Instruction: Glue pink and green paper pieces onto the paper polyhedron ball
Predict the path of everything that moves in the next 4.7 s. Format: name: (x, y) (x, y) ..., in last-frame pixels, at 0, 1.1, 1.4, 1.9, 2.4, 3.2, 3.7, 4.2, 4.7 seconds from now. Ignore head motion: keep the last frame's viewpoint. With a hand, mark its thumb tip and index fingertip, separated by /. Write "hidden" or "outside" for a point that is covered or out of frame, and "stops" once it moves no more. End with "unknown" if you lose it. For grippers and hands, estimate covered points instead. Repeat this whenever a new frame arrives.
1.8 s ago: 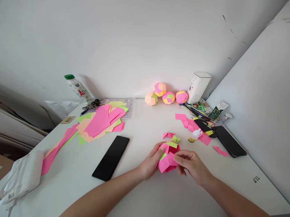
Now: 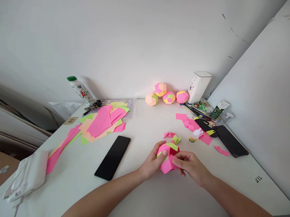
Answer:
pink and green unfinished paper ball: (168, 157) (172, 145) (169, 145) (149, 132) (162, 143) (161, 142) (162, 143) (160, 141) (160, 141)
small folded green paper piece: (176, 139) hidden hidden (176, 139) (181, 144) (173, 154) (171, 154) (170, 153) (170, 151)
small glue bottle with yellow label: (195, 136) (195, 136) (195, 136) (195, 136) (195, 136) (195, 136) (195, 136) (195, 133) (191, 149)
left hand: (166, 149)/(166, 142) (172, 159)/(171, 162) (166, 150)/(166, 155) (152, 132)/(152, 133) (163, 146)/(167, 145) (163, 144)/(167, 146) (164, 146)/(167, 147) (162, 144)/(166, 143) (162, 144)/(167, 142)
right hand: (172, 159)/(174, 165) (173, 154)/(172, 157) (170, 157)/(168, 158) (179, 142)/(177, 140) (177, 141)/(177, 144) (178, 158)/(178, 164) (185, 153)/(187, 160) (190, 136)/(194, 131) (191, 154)/(195, 145)

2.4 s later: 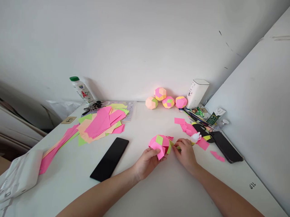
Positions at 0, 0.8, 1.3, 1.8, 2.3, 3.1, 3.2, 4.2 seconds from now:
small folded green paper piece: (178, 148) (170, 157) (169, 158) stops
small glue bottle with yellow label: (195, 139) (195, 139) (195, 139) (192, 137) (188, 151) (184, 154) (184, 154) (185, 157)
right hand: (175, 145)/(175, 148) (175, 161)/(175, 167) (183, 157)/(184, 163) (188, 140)/(192, 135) (188, 157)/(192, 149) (183, 157)/(187, 153) (183, 157)/(187, 153) (183, 159)/(186, 156)

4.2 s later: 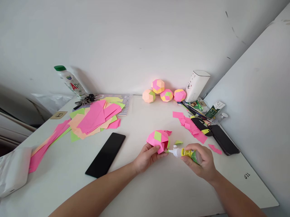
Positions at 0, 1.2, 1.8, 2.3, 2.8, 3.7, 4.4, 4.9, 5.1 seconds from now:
small folded green paper piece: (166, 151) (166, 151) (167, 150) (167, 150) (166, 150) (166, 150) (167, 153) (169, 156) (169, 156)
small glue bottle with yellow label: (186, 154) (187, 156) (188, 155) (189, 155) (189, 155) (199, 140) (192, 132) stops
right hand: (182, 154)/(186, 151) (182, 156)/(184, 155) (182, 156)/(185, 154) (184, 154)/(186, 153) (184, 153)/(186, 153) (201, 136)/(197, 134) (186, 136)/(189, 131) (197, 134)/(203, 123) (198, 140)/(198, 131)

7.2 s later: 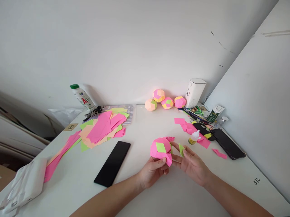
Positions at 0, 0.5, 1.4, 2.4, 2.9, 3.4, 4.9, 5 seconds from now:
pink and green unfinished paper ball: (161, 150) (166, 147) (167, 158) (169, 161) stops
small folded green paper piece: (181, 149) (186, 147) (181, 155) (176, 159) stops
left hand: (166, 157)/(165, 162) (168, 161)/(172, 166) (161, 148)/(169, 145) (163, 151)/(168, 149) (164, 153)/(166, 147) (164, 152)/(166, 146) (166, 154)/(166, 147) (166, 154)/(166, 147)
right hand: (184, 148)/(182, 153) (188, 146)/(187, 147) (184, 155)/(180, 156) (178, 162)/(178, 161) (177, 162)/(176, 163) (176, 160)/(175, 163) (175, 158)/(176, 161) (174, 158)/(176, 161)

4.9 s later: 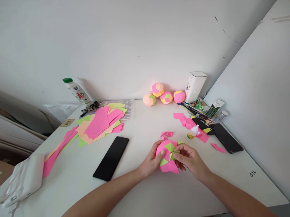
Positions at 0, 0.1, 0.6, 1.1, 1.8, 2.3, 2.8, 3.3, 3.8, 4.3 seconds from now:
small folded green paper piece: (173, 155) (173, 155) (174, 155) (174, 155) (173, 154) (171, 154) (168, 154) (165, 153) stops
left hand: (164, 149)/(165, 142) (164, 149)/(165, 142) (166, 150)/(165, 142) (165, 151)/(165, 142) (165, 156)/(165, 140) (167, 158)/(170, 150) (165, 153)/(167, 156) (162, 150)/(164, 156) stops
right hand: (173, 152)/(175, 155) (173, 153)/(175, 156) (172, 154)/(176, 156) (172, 154)/(176, 155) (175, 150)/(175, 150) (174, 149)/(175, 149) (173, 152)/(174, 153) (172, 162)/(178, 171) (173, 163)/(176, 171) (172, 163)/(176, 172)

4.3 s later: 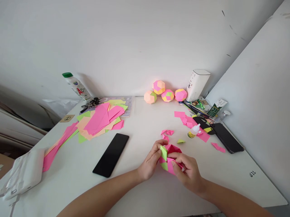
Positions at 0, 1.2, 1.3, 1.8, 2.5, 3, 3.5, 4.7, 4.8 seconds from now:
pink and green unfinished paper ball: (170, 159) (172, 157) (172, 157) (173, 158) (171, 153) (173, 155) (172, 156) (176, 163) (178, 166)
small folded green paper piece: (164, 153) (169, 152) (169, 152) (169, 153) (173, 147) (174, 151) (174, 154) (178, 166) (179, 169)
left hand: (161, 148)/(163, 155) (171, 170)/(170, 143) (171, 169)/(171, 143) (172, 169)/(170, 144) (171, 167)/(169, 140) (174, 172)/(170, 143) (172, 168)/(170, 144) (169, 166)/(176, 149) (170, 170)/(178, 152)
right hand: (173, 162)/(177, 171) (173, 155)/(176, 162) (173, 155)/(176, 162) (174, 156)/(177, 163) (174, 152)/(173, 154) (174, 152)/(178, 158) (172, 155)/(174, 159) (178, 162)/(177, 160) (178, 166)/(177, 163)

